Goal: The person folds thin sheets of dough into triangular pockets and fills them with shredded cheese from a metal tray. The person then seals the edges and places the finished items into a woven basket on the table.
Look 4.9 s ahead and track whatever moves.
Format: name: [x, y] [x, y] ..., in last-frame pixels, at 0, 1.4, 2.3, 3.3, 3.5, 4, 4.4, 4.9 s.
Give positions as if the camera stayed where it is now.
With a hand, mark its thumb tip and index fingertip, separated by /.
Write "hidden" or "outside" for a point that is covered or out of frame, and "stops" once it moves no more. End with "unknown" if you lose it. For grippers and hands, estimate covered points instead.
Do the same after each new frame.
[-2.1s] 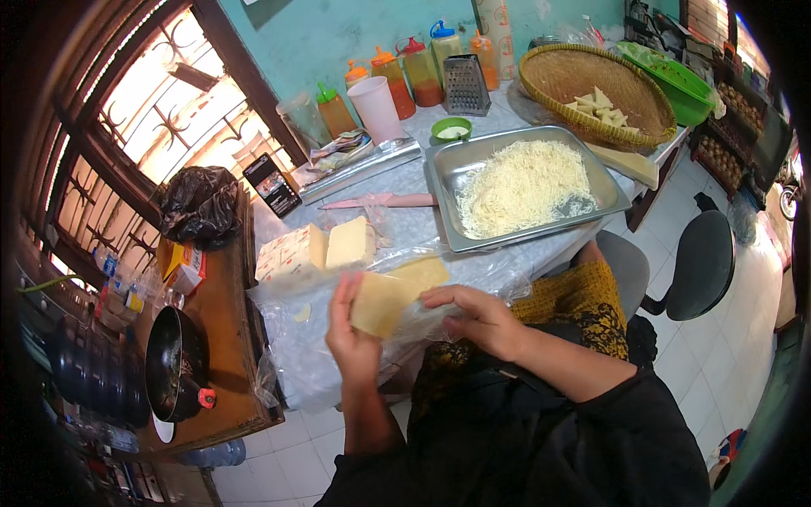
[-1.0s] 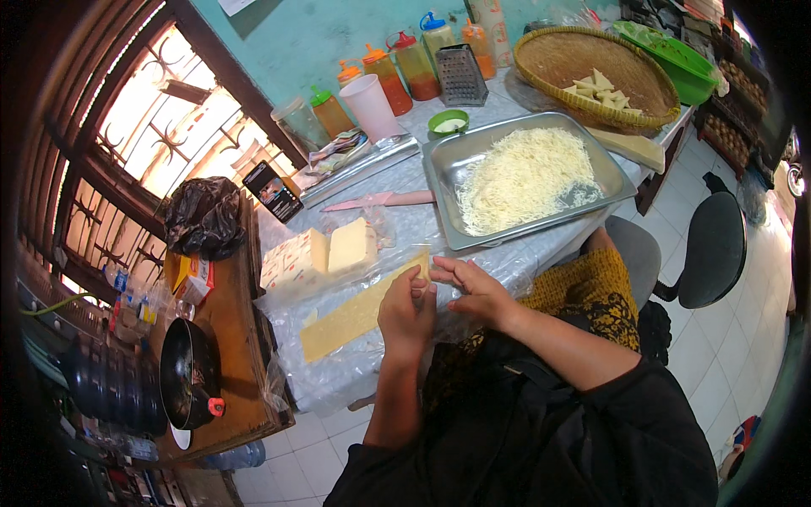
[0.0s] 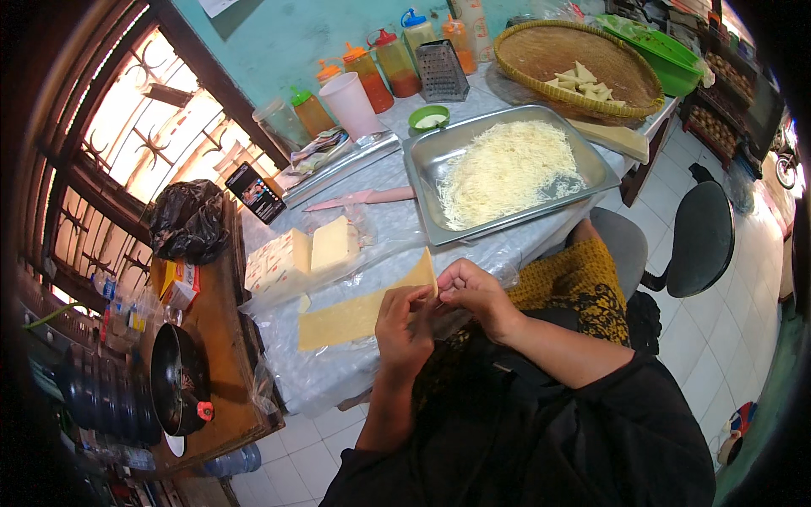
stack of long yellow dough strips: [366, 313] [364, 315] [363, 315] [358, 318] [346, 321] [333, 324] [363, 317] [349, 323]
thin single dough sheet: hidden hidden hidden [410, 292] [403, 295] [394, 293] [413, 307] [403, 342]
left hand: [431, 302]/[427, 289] [435, 302]/[431, 295] [431, 300]/[425, 298] [416, 299]/[390, 269] [395, 296]/[375, 271] [382, 293]/[367, 272] [419, 313]/[403, 286] [384, 337]/[389, 319]
right hand: [444, 293]/[438, 283] [447, 298]/[442, 296] [440, 297]/[441, 289] [434, 306]/[433, 296] [437, 302]/[436, 293] [440, 290]/[439, 282] [436, 286]/[428, 271] [428, 330]/[416, 321]

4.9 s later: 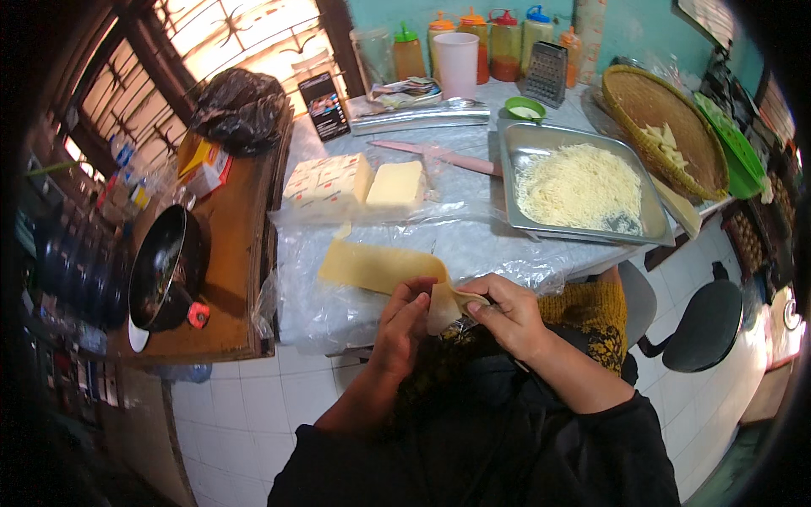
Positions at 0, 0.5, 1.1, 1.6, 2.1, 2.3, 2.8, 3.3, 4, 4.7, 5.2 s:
stack of long yellow dough strips: [399, 269] [402, 269] [404, 270] [374, 274] [410, 273] [430, 274] [416, 266] [432, 261] stops
thin single dough sheet: [441, 308] [450, 303] [453, 307] [436, 320] [435, 310] [416, 307] [314, 275] [227, 189] [463, 346] [450, 307] [529, 321]
left hand: [425, 296]/[434, 280] [444, 294]/[444, 296] [447, 308]/[446, 305] [426, 289]/[424, 299] [423, 297]/[420, 307] [400, 292]/[398, 302] [279, 249]/[291, 256] [172, 175]/[182, 172] [453, 291]/[459, 315] [392, 268]/[409, 285] [490, 317]/[490, 295]
right hand: [473, 304]/[463, 291] [495, 295]/[491, 282] [477, 276]/[469, 265] [459, 310]/[443, 294] [482, 281]/[469, 273] [492, 268]/[478, 259] [499, 251]/[489, 243] [501, 259]/[495, 246] [578, 336]/[507, 337] [511, 293]/[477, 272] [586, 306]/[557, 280]

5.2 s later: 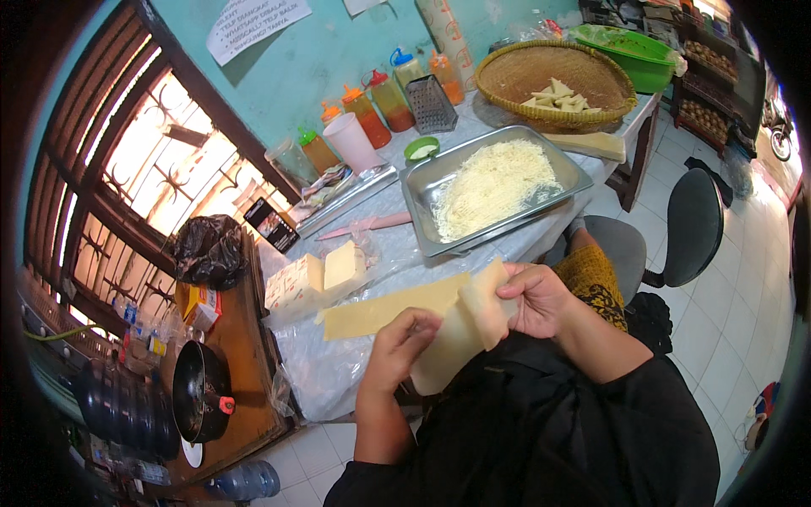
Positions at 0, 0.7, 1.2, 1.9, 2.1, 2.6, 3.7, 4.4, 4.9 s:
thin single dough sheet: [465, 324] [521, 291] [513, 310] [503, 289] [501, 271] [535, 287] [417, 158] [452, 167] [455, 168]
small metal spoon: hidden hidden hidden hidden hidden hidden [456, 248] [500, 229] [528, 217]
left hand: [430, 336]/[432, 319] [485, 309]/[492, 252] [456, 262]/[505, 240] [457, 241]/[494, 216] [446, 228]/[480, 197] [476, 275]/[518, 258] [428, 166]/[420, 152] [465, 183]/[454, 160] [468, 190]/[457, 162]
right hand: [507, 289]/[471, 282] [543, 275]/[523, 250] [532, 302]/[526, 289] [540, 311]/[538, 286] [528, 272]/[532, 213] [537, 260]/[507, 238] [464, 242]/[452, 248] [517, 224]/[497, 218] [539, 214]/[529, 209]

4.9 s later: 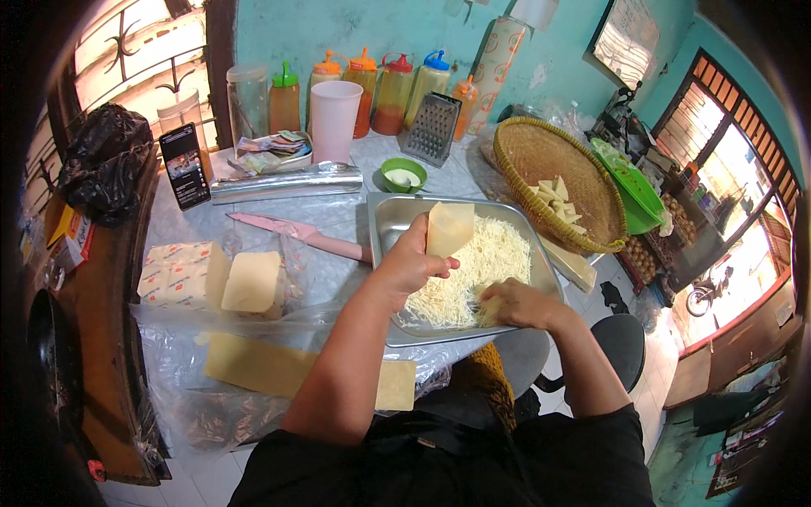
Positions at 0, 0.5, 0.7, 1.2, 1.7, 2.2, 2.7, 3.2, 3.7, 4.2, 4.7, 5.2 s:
thin single dough sheet: [449, 229] [462, 239] [462, 239] [459, 235] [457, 239] [449, 223] [464, 243] [458, 245] [457, 242] [450, 238] [444, 220] [466, 247]
small metal spoon: [485, 311] [504, 266] [513, 239] [477, 220] [465, 225] [472, 311] [492, 229] [470, 231] [467, 231] [482, 228] [476, 301] [491, 234]
left hand: [453, 265]/[451, 222] [456, 267]/[458, 223] [458, 267]/[457, 224] [457, 266]/[460, 222] [462, 265]/[461, 227] [457, 247]/[453, 215] [462, 272]/[466, 231] [466, 272]/[466, 237] [470, 260]/[471, 248] [449, 231]/[455, 229] [450, 238]/[452, 215] [465, 280]/[474, 235]
right hand: [499, 315]/[489, 301] [517, 265]/[502, 258] [527, 237]/[513, 230] [483, 227]/[470, 211] [485, 231]/[477, 217] [483, 315]/[473, 306] [510, 237]/[495, 220] [475, 242]/[458, 221] [475, 237]/[461, 222] [493, 245]/[483, 229] [487, 311]/[483, 305] [504, 243]/[502, 227]

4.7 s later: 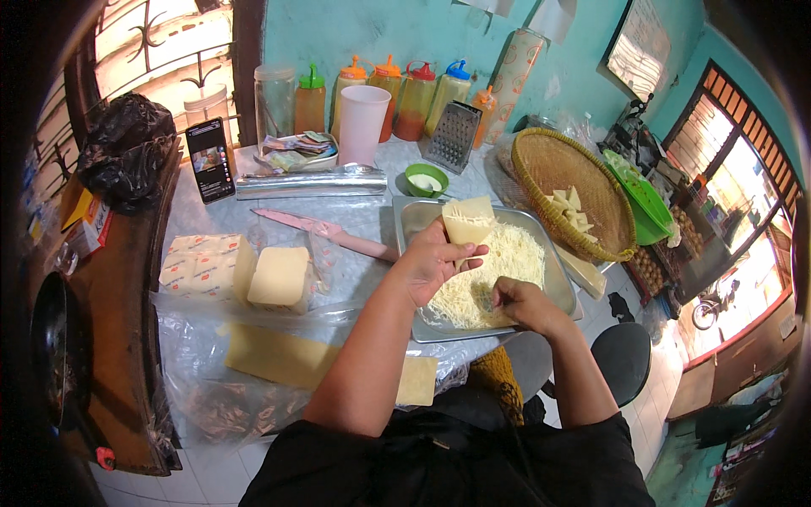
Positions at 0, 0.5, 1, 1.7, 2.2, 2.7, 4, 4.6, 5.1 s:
thin single dough sheet: [468, 224] [487, 250] [481, 249] [482, 239] [469, 228] [514, 254] [518, 271] [516, 274] [507, 254]
small metal spoon: [493, 303] [512, 239] [503, 233] [490, 225] hidden hidden hidden hidden hidden
left hand: [474, 241]/[475, 220] [485, 281]/[494, 239] [487, 277]/[492, 250] [491, 252]/[492, 246] [473, 228]/[479, 221] [515, 265]/[520, 247] [488, 242]/[504, 249] [483, 228]/[509, 242] [483, 232]/[500, 253]
right hand: [504, 313]/[500, 307] [523, 247]/[522, 232] [500, 245]/[492, 236] [499, 239]/[486, 210] [489, 276]/[479, 274] [520, 272]/[508, 230] [503, 276]/[497, 249] [495, 294]/[490, 252] [519, 264]/[494, 260]

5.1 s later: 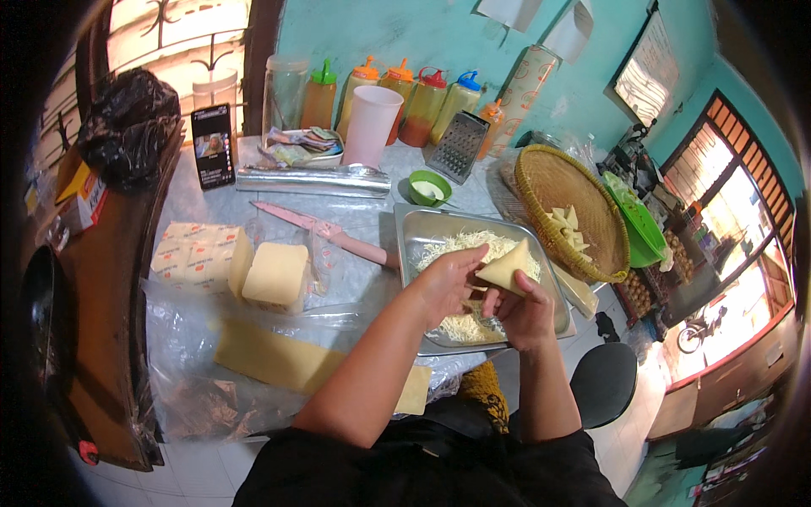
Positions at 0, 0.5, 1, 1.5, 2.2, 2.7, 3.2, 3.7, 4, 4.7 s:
thin single dough sheet: [507, 269] [479, 289] [458, 272] [464, 274] [473, 260] [471, 256] [475, 261] [502, 274] [497, 275] [489, 272]
left hand: [486, 245]/[500, 266] [483, 258]/[491, 269] [452, 239]/[461, 243] [454, 240]/[466, 244] [470, 260]/[477, 249] [474, 256]/[482, 246] [476, 257]/[482, 250] [488, 282]/[491, 266] [488, 285]/[490, 265] [494, 273]/[496, 265]
right hand: [519, 279]/[493, 273] [477, 297]/[461, 296] [500, 292]/[506, 283] [472, 304]/[479, 273] [482, 273]/[491, 260] [470, 282]/[495, 242] [489, 294]/[469, 293] [541, 301]/[515, 261] [532, 289]/[521, 274] [500, 298]/[510, 276]

